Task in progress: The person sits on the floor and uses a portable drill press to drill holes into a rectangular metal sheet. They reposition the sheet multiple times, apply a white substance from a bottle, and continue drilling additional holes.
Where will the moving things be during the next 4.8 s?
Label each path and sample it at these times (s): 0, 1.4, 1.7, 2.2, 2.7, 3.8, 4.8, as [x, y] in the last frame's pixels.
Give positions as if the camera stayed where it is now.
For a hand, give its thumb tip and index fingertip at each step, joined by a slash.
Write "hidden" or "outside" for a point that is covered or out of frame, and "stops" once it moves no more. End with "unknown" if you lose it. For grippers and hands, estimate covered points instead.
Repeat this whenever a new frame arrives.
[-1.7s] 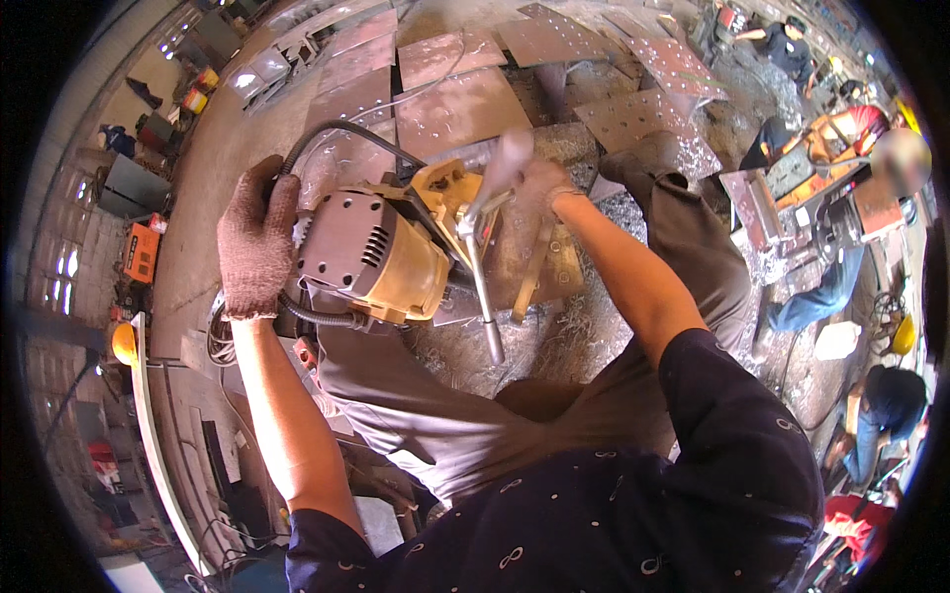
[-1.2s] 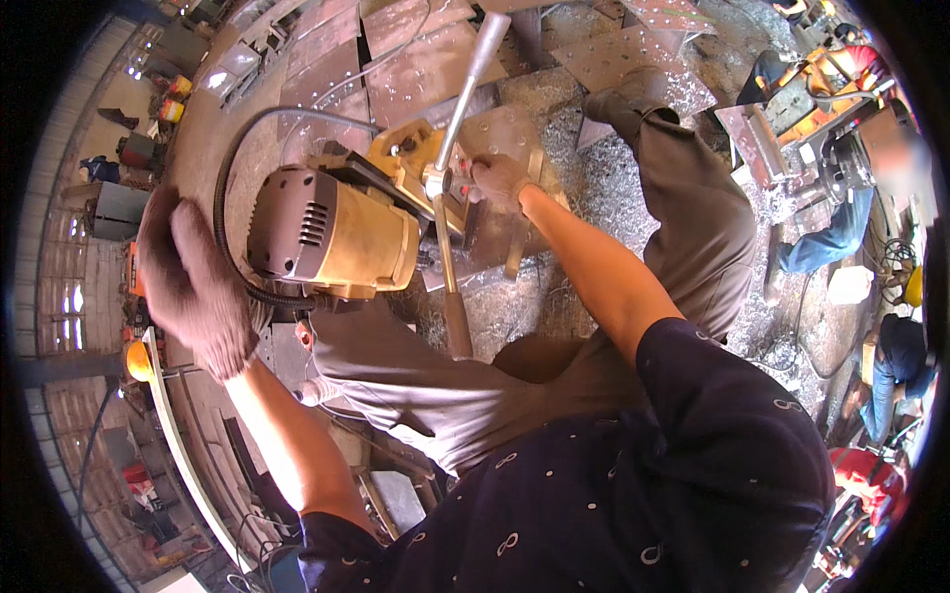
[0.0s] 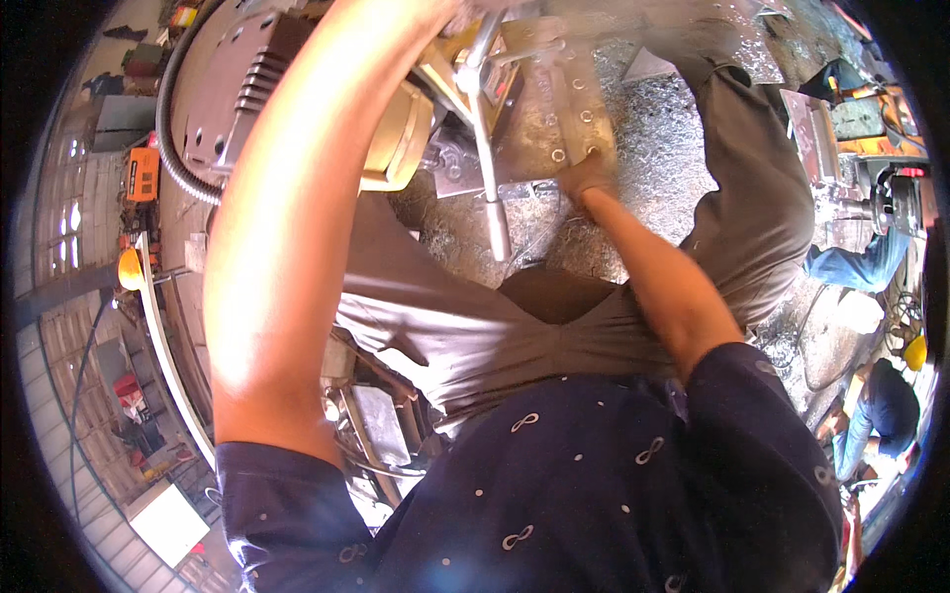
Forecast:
yellow portable magnetic drill press: [389, 107] [385, 100] [383, 104] [388, 105] [397, 109] [308, 138] [427, 175]
long flat metal bar: [563, 107] [511, 232] [534, 210] [574, 156] [607, 112] [513, 158] [513, 158]
left hand: outside outside outside outside outside [351, 165]/[322, 136] [388, 36]/[345, 29]
right hand: [557, 165]/[599, 153] [546, 237]/[565, 233] [570, 217]/[589, 216] [635, 157]/[663, 172] [618, 129]/[614, 149] [524, 99]/[540, 91] outside

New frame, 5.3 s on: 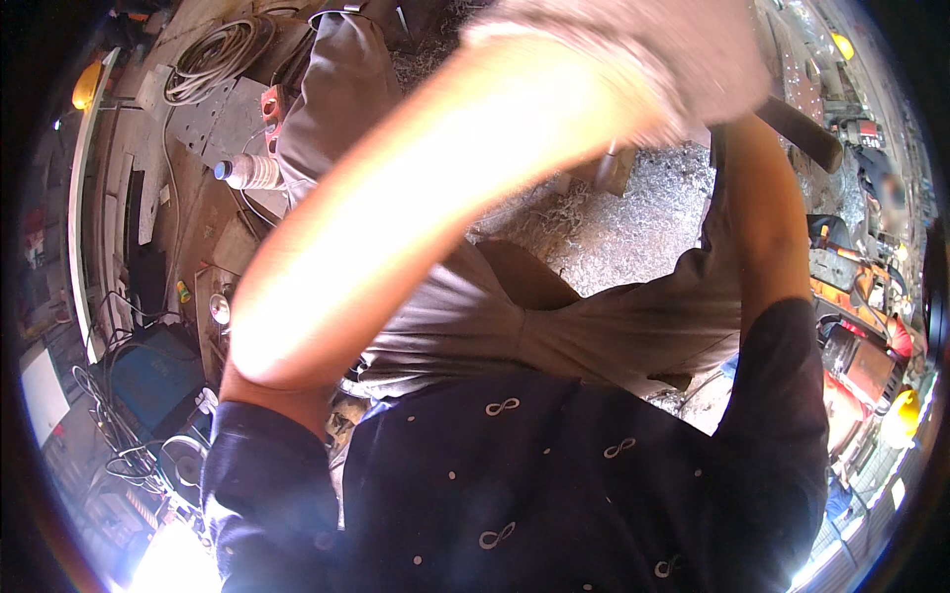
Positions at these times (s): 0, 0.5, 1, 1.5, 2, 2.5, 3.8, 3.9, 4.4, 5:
yellow portable magnetic drill press: [572, 160] [588, 93] [594, 106] [579, 116] [589, 118] [589, 132] [595, 110] [602, 110] stops
left hand: outside [779, 44]/outside [727, 43]/outside [715, 73]/outside [694, 56]/outside [698, 58]/outside [689, 44]/outside [702, 53]/outside [715, 64]/outside [706, 59]/outside
right hand: [674, 33]/[696, 25] [686, 40]/[710, 30] [624, 96]/[642, 81] [669, 49]/[685, 31] [670, 56]/[687, 30] [670, 59]/[687, 27] [661, 56]/[693, 17] [651, 54]/[687, 16] [625, 52]/[670, 14] [628, 51]/[667, 19]

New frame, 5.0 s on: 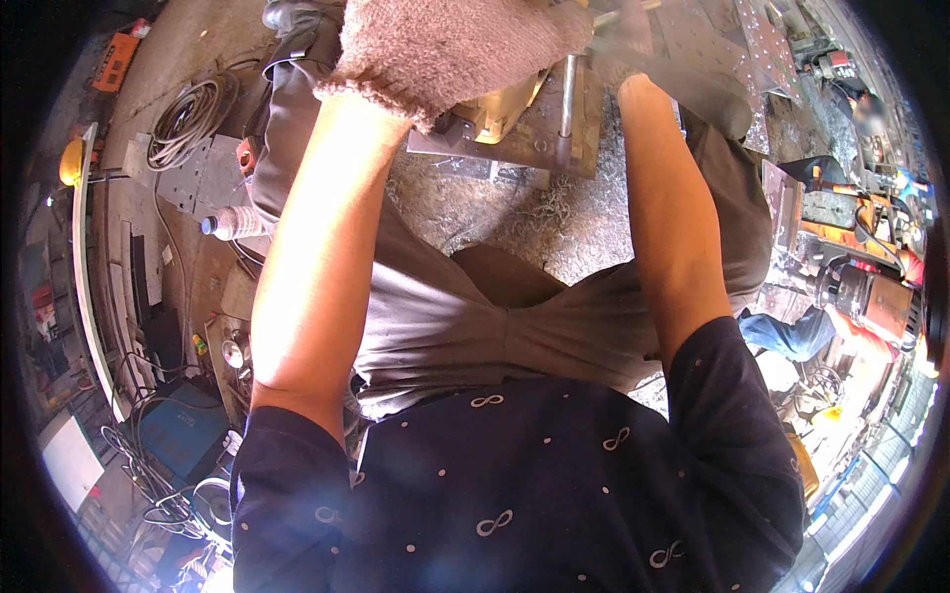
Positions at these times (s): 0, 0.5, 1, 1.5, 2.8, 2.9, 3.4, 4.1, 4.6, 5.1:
yellow portable magnetic drill press: [505, 92] [507, 98] [498, 111] [426, 66] [463, 60] [466, 61] [461, 61] [464, 62] [474, 61] [465, 61]
left hand: [593, 9]/outside [602, 13]/outside [574, 5]/outside [566, 9]/outside outside outside outside outside outside outside
right hand: [570, 31]/outside [581, 21]/outside [633, 67]/[632, 42] [604, 246]/[583, 194] [624, 274]/[589, 228] [623, 273]/[589, 226] [613, 269]/[579, 228] [610, 272]/[574, 228] [606, 273]/[572, 231] [602, 278]/[577, 236]

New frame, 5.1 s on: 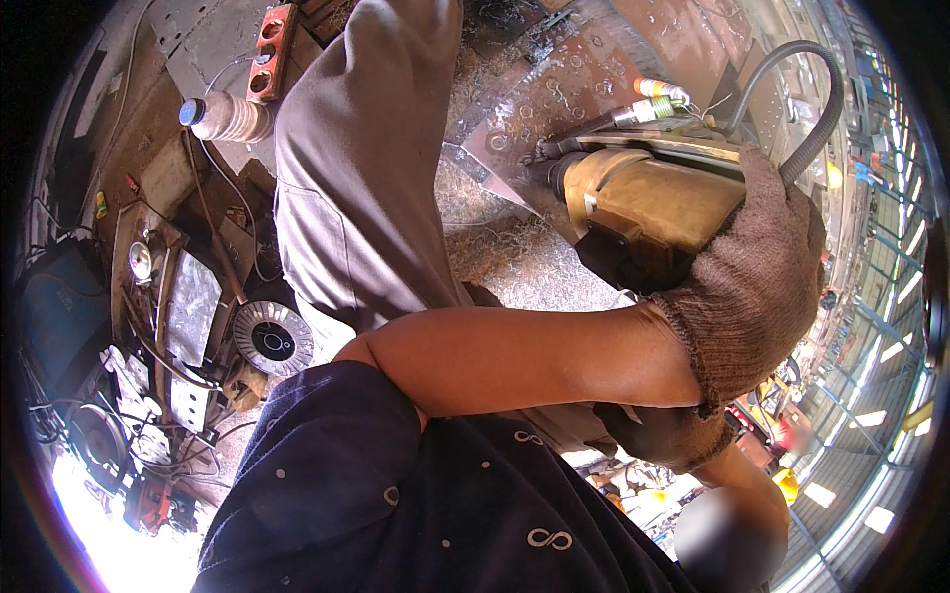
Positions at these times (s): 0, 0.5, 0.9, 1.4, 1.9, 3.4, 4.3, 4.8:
yellow portable magnetic drill press: [649, 188] [648, 189] [648, 187] [649, 191] [778, 270] [679, 180] [616, 128] [710, 58]
left hand: [802, 265]/[791, 204] [804, 269]/[789, 208] [803, 267]/[792, 201] [766, 290]/[777, 244] [768, 289]/[802, 236] [832, 309]/[857, 222] [580, 202]/[578, 162] [725, 45]/outside
right hand: [612, 411]/[613, 375] [604, 406]/[608, 375] [605, 408]/[605, 379] [601, 397]/[612, 352] [770, 301]/[781, 284] [639, 173]/[610, 170] [662, 167]/[669, 153] [724, 127]/[724, 121]

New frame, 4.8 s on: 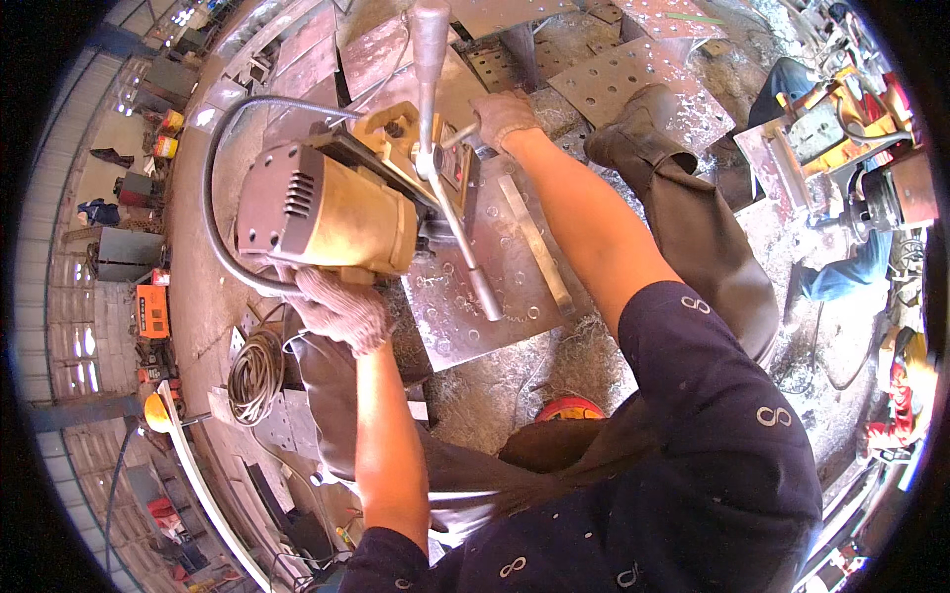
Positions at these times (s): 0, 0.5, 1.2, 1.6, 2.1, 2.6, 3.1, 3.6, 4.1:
yellow portable magnetic drill press: [364, 193] [342, 185] [320, 199] [334, 186] [321, 189] [345, 169] [343, 120] [335, 97] [312, 120]
left hand: [305, 270]/[285, 264] [308, 242]/[271, 246] [267, 255]/[249, 254] [296, 250]/[278, 257] [287, 249]/[276, 255] [294, 235]/[294, 229] [280, 148]/[271, 150] [333, 240]/[329, 246] [432, 367]/[421, 361]
right hand: [481, 118]/[479, 110] [476, 123]/[475, 121] [473, 146]/[475, 143] [455, 94]/[449, 90] [438, 81]/[448, 86] [427, 53]/[435, 53] [437, 21]/[443, 19] [427, 3]/[435, 1] [351, 2]/outside

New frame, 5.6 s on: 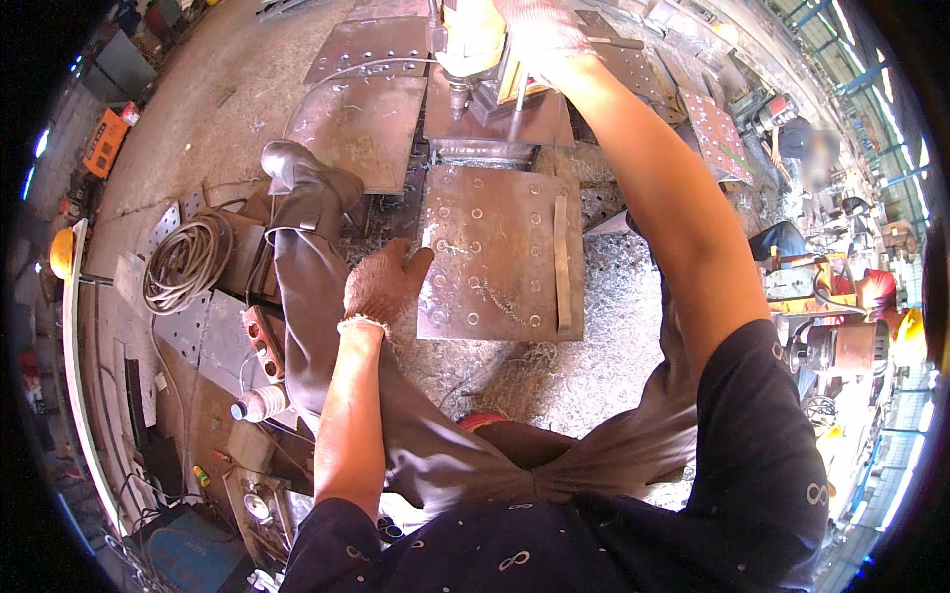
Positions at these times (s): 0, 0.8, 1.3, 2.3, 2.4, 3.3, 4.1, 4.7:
yellow portable magnetic drill press: [487, 52] [527, 86] stops
long flat metal bar: [561, 264] [573, 253] [570, 258] [564, 270] [556, 268] [603, 274] [598, 260] [681, 194]
left hand: [428, 254]/[403, 253] [445, 258]/[423, 256] [437, 248]/[417, 247] [430, 248]/[410, 249] [420, 256]/[403, 252] [418, 258]/[412, 251] [417, 263]/[408, 254] [429, 269]/[411, 265]
right hand: [505, 13]/[509, 6] [567, 303]/[582, 294] [540, 363]/[529, 344] [573, 326]/[569, 309] [576, 322]/[571, 310] [582, 317]/[581, 315] [591, 299]/[594, 302] [675, 219]/[686, 216]

